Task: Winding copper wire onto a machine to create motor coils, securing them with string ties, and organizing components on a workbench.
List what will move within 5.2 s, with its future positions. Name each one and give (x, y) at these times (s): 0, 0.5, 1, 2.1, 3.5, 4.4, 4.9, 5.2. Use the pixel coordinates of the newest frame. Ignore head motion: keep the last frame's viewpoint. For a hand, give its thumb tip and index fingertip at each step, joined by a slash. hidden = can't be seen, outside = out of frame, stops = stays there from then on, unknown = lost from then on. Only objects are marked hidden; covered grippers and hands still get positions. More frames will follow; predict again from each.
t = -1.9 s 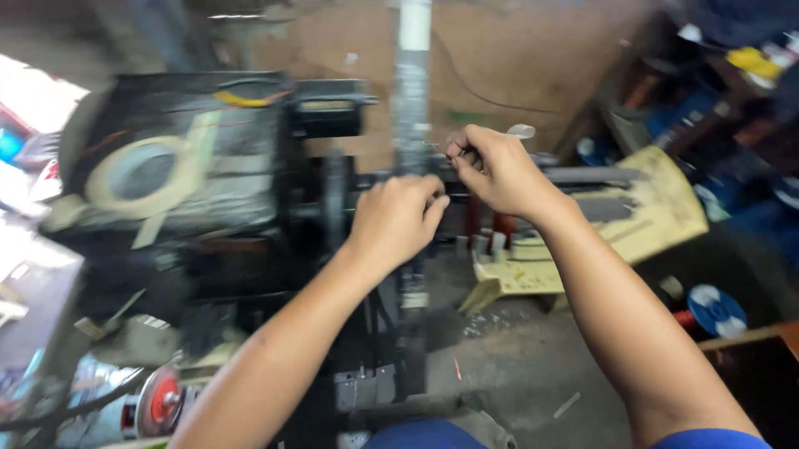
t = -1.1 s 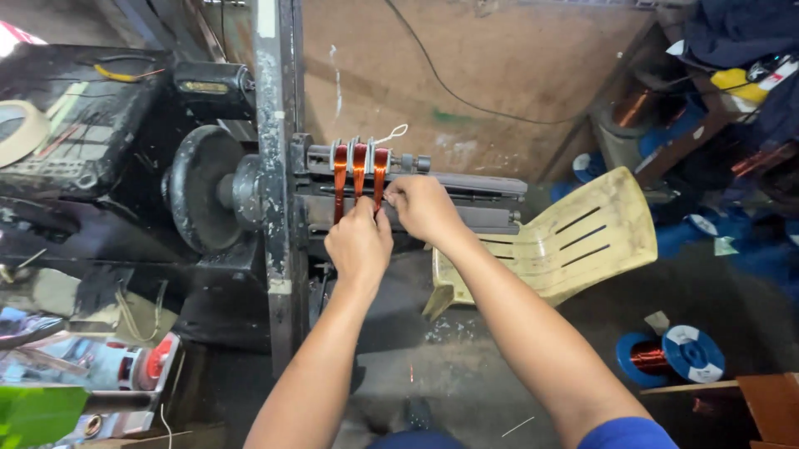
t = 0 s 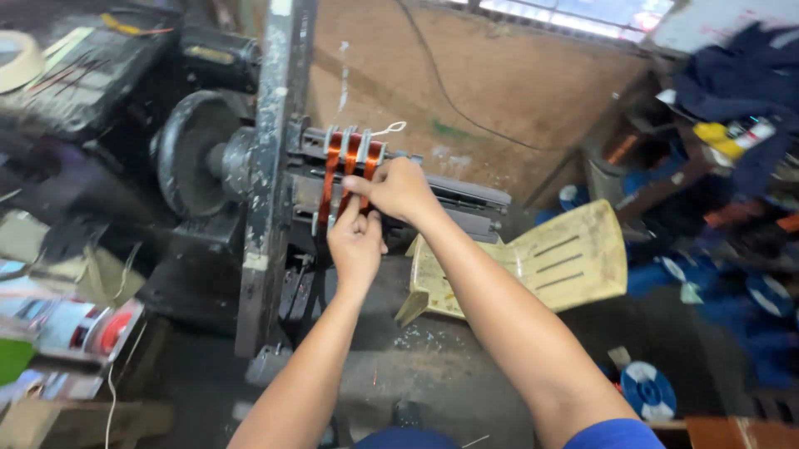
copper wire coil bundle with white tie: (351, 168) (355, 160) (354, 161) (350, 158) (349, 180) (358, 208) (365, 176) (357, 173)
winding machine's rotating metal arm with rail: (275, 175) (275, 175) (275, 175) (275, 175) (275, 168) (245, 119) stops
left hand: (375, 214)/(359, 190) (369, 207)/(356, 190) (369, 204)/(361, 198) (364, 200)/(359, 194) (278, 242)/(248, 218) (392, 160)/(386, 138) (380, 124)/(386, 111) (383, 150)/(401, 143)
right hand: (350, 184)/(369, 198) (374, 191)/(372, 194) (376, 190)/(378, 192) (373, 196)/(378, 191) (401, 183)/(413, 168) (429, 150)/(432, 155) (447, 179)/(444, 181) (401, 153)/(393, 159)

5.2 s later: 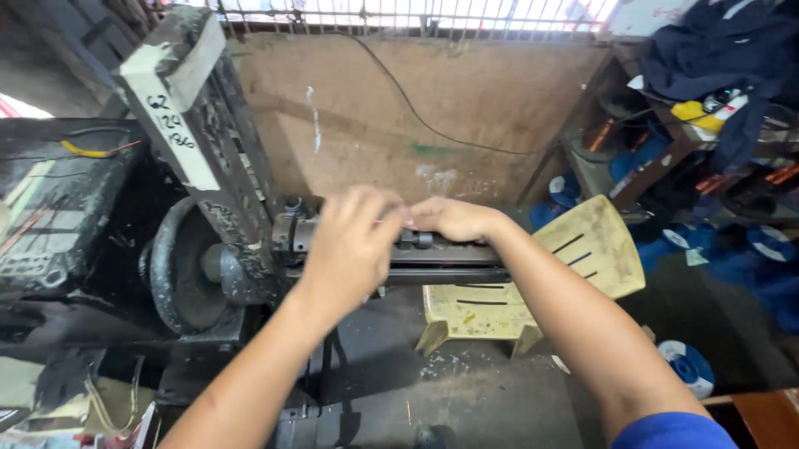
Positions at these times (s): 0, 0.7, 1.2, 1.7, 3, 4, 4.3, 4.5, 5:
copper wire coil bundle with white tie: (362, 248) (338, 241) (334, 238) (350, 222) (351, 225) (364, 230) (361, 229) (364, 247) (348, 250)
winding machine's rotating metal arm with rail: (237, 224) (237, 224) (237, 224) (237, 224) (237, 224) (237, 224) (237, 224) (237, 224) (252, 236)
left hand: (390, 230)/(406, 218) (388, 234)/(396, 228) (391, 226)/(394, 219) (381, 238)/(385, 227) (376, 234)/(384, 232) (386, 239)/(391, 238) (384, 239)/(381, 243) (376, 237)/(374, 237) (391, 301)/(353, 291)
right hand: (403, 218)/(396, 224) (532, 125)/(535, 119) (402, 217)/(415, 205) (383, 222)/(384, 224) (391, 194)/(393, 199) (384, 230)/(382, 216) (377, 226)/(375, 213) (405, 214)/(400, 194) (507, 224)/(480, 233)

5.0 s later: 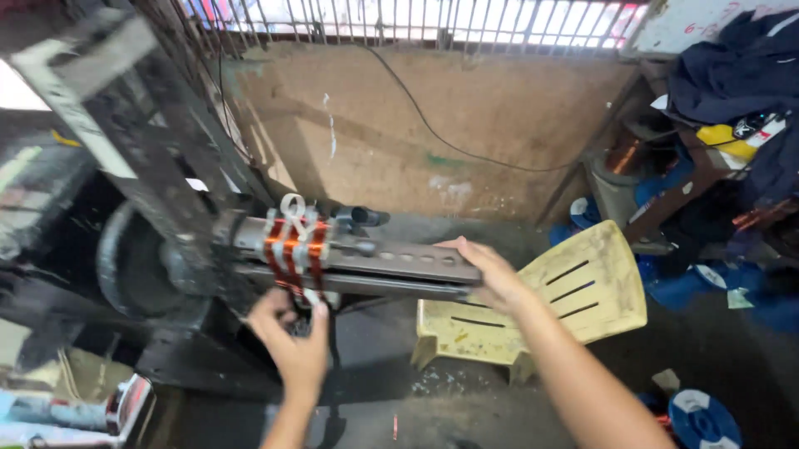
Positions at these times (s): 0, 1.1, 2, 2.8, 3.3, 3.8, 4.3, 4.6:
copper wire coil bundle with white tie: (296, 253) (272, 257) (308, 256) (308, 234) (328, 245) (326, 248) (388, 264) (464, 280)
winding machine's rotating metal arm with rail: (194, 231) (247, 223) stops
perforated metal bar with grooved coil former: (350, 249) (352, 251) (381, 253) (375, 243) (392, 246) (367, 256) (440, 267) (510, 283)
slotted metal bar with grooved coil former: (337, 294) (349, 300) (378, 294) (380, 296) (380, 297) (388, 291) (454, 305) (516, 318)
left hand: (324, 309)/(286, 294) (312, 275)/(287, 289) (322, 279)/(267, 281) (358, 227)/(287, 233) (344, 308)/(353, 304) (339, 285)/(382, 265) (434, 301)/(453, 273) (504, 313)/(507, 286)
right hand: (457, 242)/(434, 249) (465, 290)/(451, 269) (497, 277)/(468, 259) (485, 263)/(481, 277) (442, 273)/(411, 233) (394, 274)/(389, 244) (468, 287)/(454, 247) (547, 298)/(535, 275)

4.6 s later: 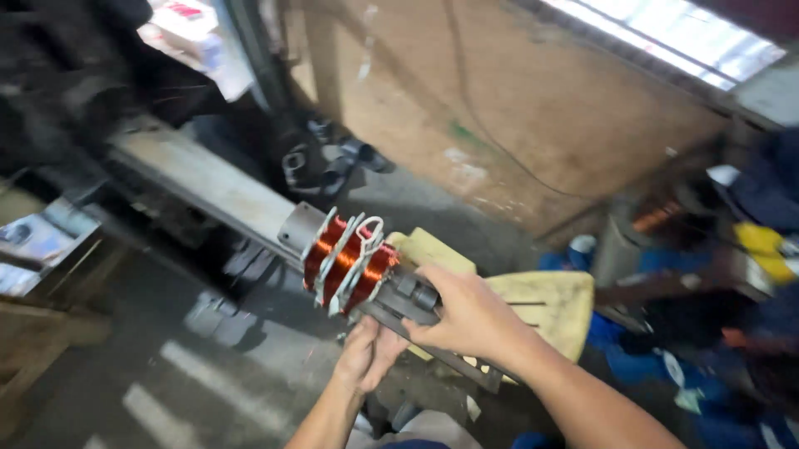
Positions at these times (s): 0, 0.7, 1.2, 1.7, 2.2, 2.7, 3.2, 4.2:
copper wire coil bundle with white tie: (348, 263) (562, 319) (605, 296) (622, 320) (642, 338) (668, 379) (592, 388) (595, 419)
perforated metal bar with grooved coil former: (397, 289) (577, 379) (606, 345) (613, 364) (631, 390) outside outside outside
slotted metal bar with grooved coil former: (387, 327) (546, 392) (550, 378) (558, 405) (567, 439) (390, 313) (274, 262) hidden
left hand: (375, 316)/(406, 289) (572, 368)/(565, 379) (565, 381)/(553, 379) (580, 397)/(562, 396) outside/(561, 430) (371, 324)/(391, 307) (263, 248)/(298, 229) (566, 426)/(547, 433)
right hand: (414, 326)/(420, 295) (560, 389)/(581, 387) (580, 350)/(601, 363) (589, 363)/(622, 386) (610, 377)/(646, 402) (652, 441)/outside outside outside

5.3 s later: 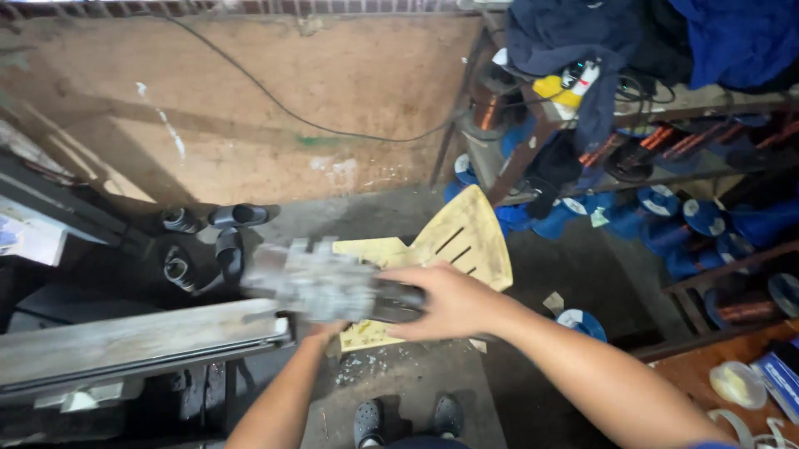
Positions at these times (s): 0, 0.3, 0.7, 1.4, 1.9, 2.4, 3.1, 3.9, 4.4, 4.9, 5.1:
copper wire coil bundle with white tie: hidden hidden hidden (426, 303) outside outside outside outside outside outside outside
perforated metal bar with grooved coil former: (368, 293) (266, 329) (144, 330) hidden hidden hidden hidden hidden hidden hidden hidden
left hand: (370, 294)/(370, 301) (343, 339)/(345, 356) (322, 335)/(320, 352) (409, 318)/(400, 331) outside outside outside outside outside outside outside
right hand: (389, 336)/(379, 277) (284, 365)/(274, 301) (168, 364)/(164, 302) (508, 318)/(525, 294) outside outside outside outside outside outside outside

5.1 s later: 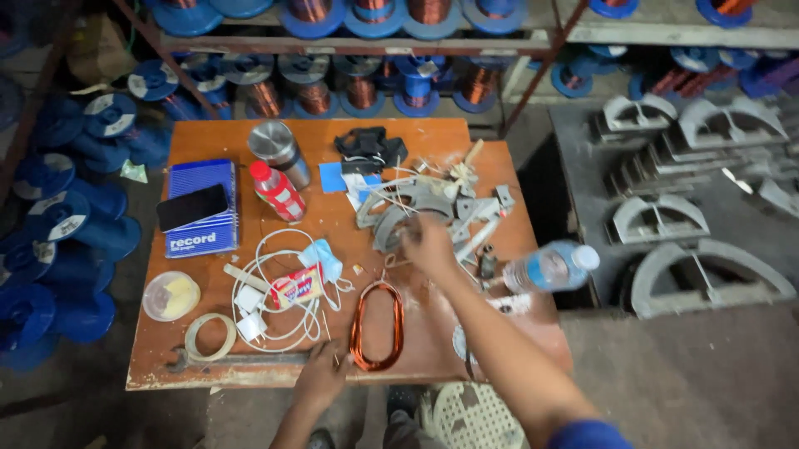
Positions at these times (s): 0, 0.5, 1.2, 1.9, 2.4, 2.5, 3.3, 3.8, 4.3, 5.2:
black fabric bundle with white cord: (368, 150) (367, 144) (351, 120) outside (182, 123) (195, 136) (238, 145) stops
white charger with coiled cable: (270, 297) (270, 297) (270, 297) (270, 297) (270, 297) (270, 297) (270, 297) (270, 297) (259, 263) (265, 268)
red and white packet: (297, 287) (297, 287) (297, 287) (297, 287) (297, 287) (297, 287) (297, 287) (300, 285) (319, 240) (316, 243)
light blue face mask: (322, 259) (322, 259) (322, 259) (322, 259) (322, 259) (322, 259) (322, 259) (319, 251) (328, 253) (343, 256)
large steel wrench: (243, 359) (243, 359) (243, 359) (243, 359) (243, 359) (243, 359) (243, 359) (246, 354) (221, 329) (237, 325)
left hand: (350, 355)/(342, 343) (334, 372)/(332, 354) (343, 165)/(313, 113) outside (167, 90)/(161, 79) (188, 112)/(183, 102) (227, 120)/(214, 118) (293, 370)/(300, 335) (280, 304)/(278, 283) (339, 329)/(322, 307)
right hand: (404, 234)/(408, 226) (365, 177)/(347, 145) (347, 74)/(335, 61) outside (215, 109)/(219, 104) (217, 125)/(227, 121) (399, 281)/(402, 274) (316, 303)/(301, 254) (349, 249)/(338, 219) (401, 341)/(403, 322)

